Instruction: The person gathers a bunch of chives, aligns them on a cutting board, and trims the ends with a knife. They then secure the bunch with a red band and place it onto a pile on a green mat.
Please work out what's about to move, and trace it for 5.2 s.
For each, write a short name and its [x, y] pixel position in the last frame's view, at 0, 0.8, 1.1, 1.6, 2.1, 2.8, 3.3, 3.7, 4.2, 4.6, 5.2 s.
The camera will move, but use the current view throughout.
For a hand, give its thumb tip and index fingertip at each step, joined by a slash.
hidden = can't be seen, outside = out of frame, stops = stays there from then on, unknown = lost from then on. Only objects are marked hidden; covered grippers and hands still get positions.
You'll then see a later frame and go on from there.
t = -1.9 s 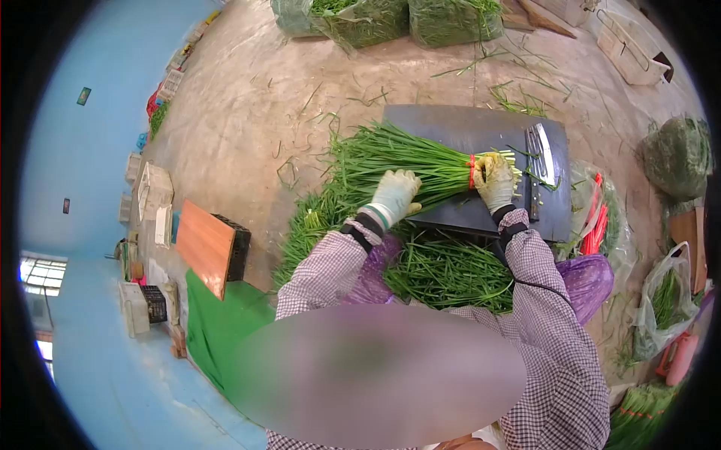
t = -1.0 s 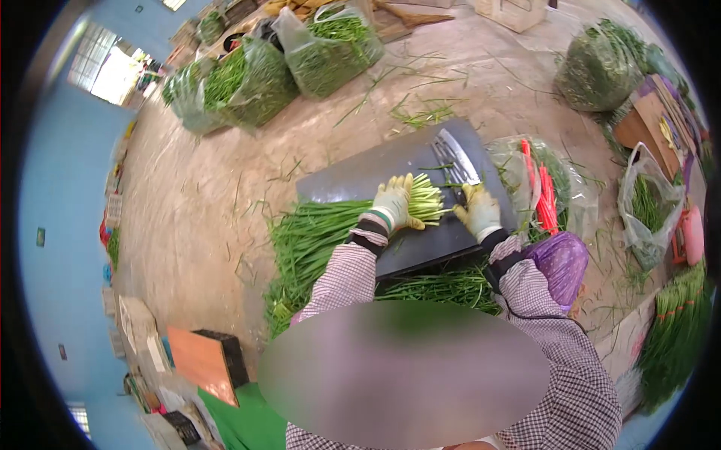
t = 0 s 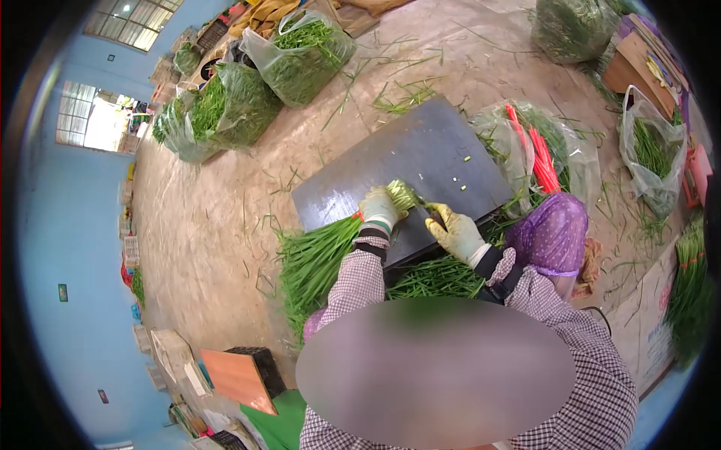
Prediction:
chive bundle tied with a red band: [332, 242] [331, 243] [331, 243] [330, 242] [332, 241] [329, 246] [328, 254] [316, 259] [308, 269] [343, 289] [328, 301]
cleaver with a dark handle: [415, 197] [413, 204] [411, 200] [407, 208] [406, 203] [400, 201] [427, 155] [412, 191] stops
chive end trimmings: hidden hidden hidden hidden [407, 189] [407, 189] [419, 174] [396, 192] stops
left hand: [408, 212]/[383, 193] [404, 211]/[382, 196] [401, 215]/[384, 195] [401, 212]/[383, 195] [397, 209]/[383, 195] [400, 212]/[383, 198] [387, 254]/[361, 213] [375, 244]/[353, 207] [359, 285]/[383, 271] [356, 302]/[377, 282] [341, 312]/[363, 298]
right hand: [428, 223]/[433, 205] [419, 224]/[431, 218] [420, 219]/[433, 213] [417, 225]/[430, 221] [416, 221]/[428, 216] [407, 216]/[416, 216] [433, 184]/[437, 171] [387, 235]/[370, 205] [363, 273]/[360, 261] [408, 261]/[409, 264] [395, 357]/[378, 348]

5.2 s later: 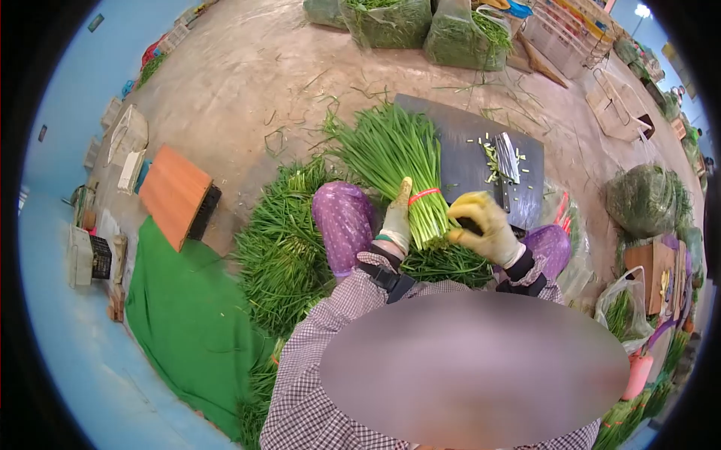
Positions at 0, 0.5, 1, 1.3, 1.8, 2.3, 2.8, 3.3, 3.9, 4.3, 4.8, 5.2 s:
chive bundle tied with a red band: [403, 164] [405, 166] [380, 156] [382, 167] [414, 168] [260, 242] [231, 395] outside outside outside hidden hidden
chive end trimmings: [491, 157] [491, 157] [491, 157] [491, 157] [491, 157] [491, 157] [491, 157] [491, 157] [491, 157] [491, 157] [491, 157] [513, 152]
left hand: [404, 181]/[424, 189] [411, 182]/[420, 189] [369, 151]/[406, 156] [368, 162]/[407, 151] [382, 186]/[353, 154] [230, 245]/[241, 224] [259, 367]/[252, 343] outside [300, 434]/[300, 446] [219, 321]/[207, 319] [421, 144]/[417, 135] [466, 145]/[448, 127]
right hand: [454, 232]/[454, 213] [451, 230]/[457, 224] [555, 242]/[559, 233] [434, 207]/[433, 139] [412, 142]/[414, 83] [325, 279]/[290, 193] [298, 351]/[237, 340] [327, 240]/[295, 223] [393, 178]/[373, 167] [427, 170]/[413, 160] [506, 193]/[520, 184] [514, 187]/[524, 172]

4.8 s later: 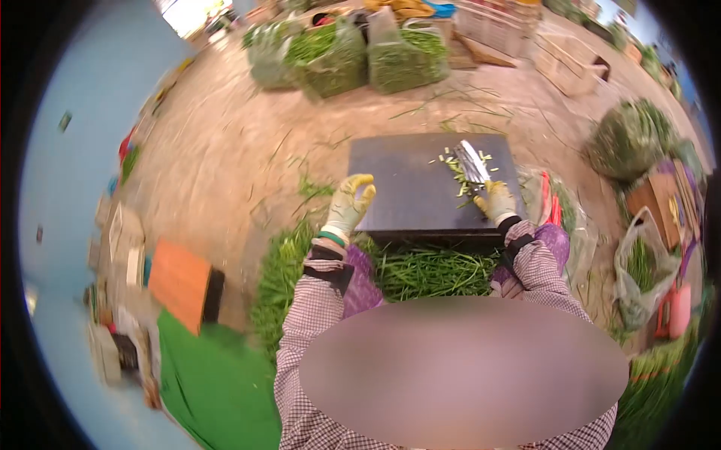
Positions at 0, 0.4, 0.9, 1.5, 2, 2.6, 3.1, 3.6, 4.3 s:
cleaver with a dark handle: [474, 169] [481, 167] [517, 151] [510, 157] [494, 171] stops
red tie strip: hidden hidden hidden hidden hidden [549, 267] [542, 266] [580, 289] [437, 168]
chive end trimmings: [460, 174] [473, 151] [506, 182] hidden hidden hidden hidden hidden hidden
left hand: [373, 188]/[369, 180] [426, 168]/[406, 156] [503, 202]/[511, 196] [503, 199]/[506, 188] [453, 304]/[469, 287] [486, 198]/[484, 198] [463, 278]/[466, 275] [500, 215]/[490, 186] [455, 197]/[460, 195]
right hand: [477, 200]/[488, 186] [483, 192]/[490, 173] [521, 174]/[524, 161] [512, 179]/[518, 162] [495, 198]/[497, 185] [568, 240]/[570, 239] [548, 276]/[554, 280] [564, 295]/[561, 301] [461, 217]/[463, 223]

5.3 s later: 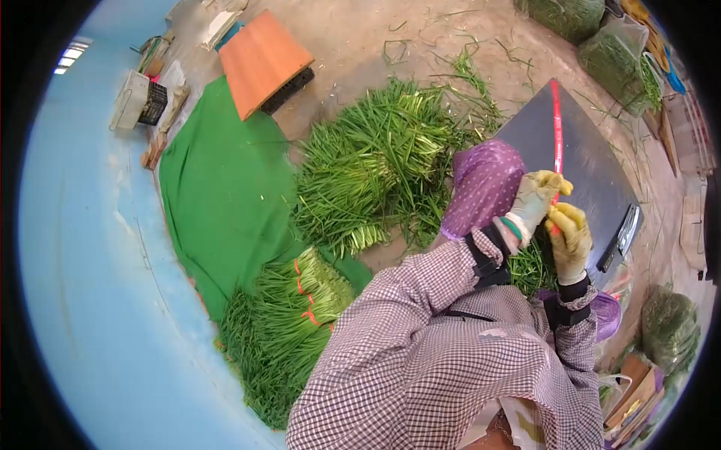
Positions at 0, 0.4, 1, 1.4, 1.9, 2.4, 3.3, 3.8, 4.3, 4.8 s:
red tie strip: [559, 152] [578, 164] stops
loose bunch of chives: [360, 186] [360, 186] [360, 186] [360, 186] [360, 186] [342, 192] [363, 194] [365, 194] [371, 193] [375, 186]
left hand: [560, 176]/[565, 189] [448, 142]/[461, 136] [399, 190]/[405, 192] [386, 219]/[395, 217] [361, 210]/[375, 203] [351, 205]/[377, 199] [363, 215]/[380, 208] [376, 217]/[380, 216] [393, 218]/[396, 214] [382, 221]/[386, 218]
right hand: [550, 223]/[553, 209] [580, 198]/[585, 179] [448, 142]/[435, 123] [357, 162]/[346, 155] [352, 154]/[354, 144] [361, 206]/[363, 177] [378, 211]/[387, 194] [396, 209]/[381, 196] [378, 207]/[391, 176] [407, 208]/[391, 208]

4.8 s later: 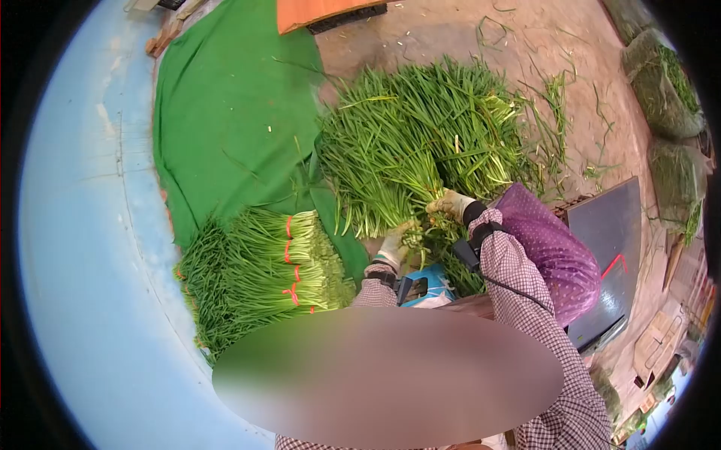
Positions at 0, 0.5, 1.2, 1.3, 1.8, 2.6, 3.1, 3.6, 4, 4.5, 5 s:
loose bunch of chives: [412, 174] [451, 94] [527, 104] [543, 98] [638, 247] [680, 289] [675, 332] [654, 264] [679, 285] [668, 303] [581, 268]
left hand: [409, 223]/[414, 220] [415, 201]/[405, 206] [513, 213]/[513, 186] [575, 226]/[583, 195] [635, 270]/[645, 240] [668, 309]/[678, 280] [674, 349]/[696, 310] [666, 274]/[669, 228] [656, 269]/[659, 226] [672, 258]/[685, 245] [617, 253]/[616, 239]
right hand: [443, 222]/[424, 212] [504, 165]/[494, 161] [565, 169]/[593, 109] [592, 183]/[628, 137] [576, 335]/[629, 322] [653, 309]/[686, 282] [690, 309]/[703, 280] [679, 234]/[691, 219] [705, 256]/[710, 239] unknown

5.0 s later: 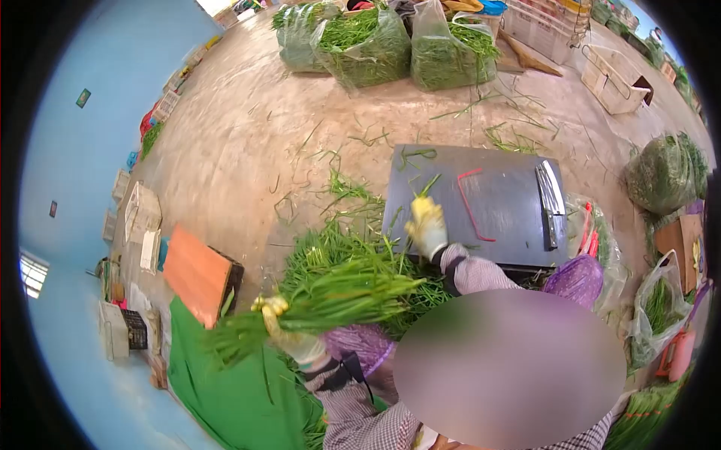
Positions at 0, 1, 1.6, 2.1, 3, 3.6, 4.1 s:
loose bunch of chives: [332, 301] [357, 316] [393, 342] [389, 358] [352, 338] [355, 336] [360, 340]
left hand: [268, 311]/[270, 305] [274, 345]/[266, 333] [309, 391]/[300, 384] [286, 394]/[278, 386] [272, 363]/[267, 354] [273, 360]/[268, 351] [276, 359]/[271, 350]
right hand: [407, 226]/[419, 202] [430, 285]/[417, 278] [439, 285]/[443, 283] [437, 293]/[421, 295] [445, 297]/[437, 303] [427, 307]/[425, 301] [418, 332]/[404, 325]

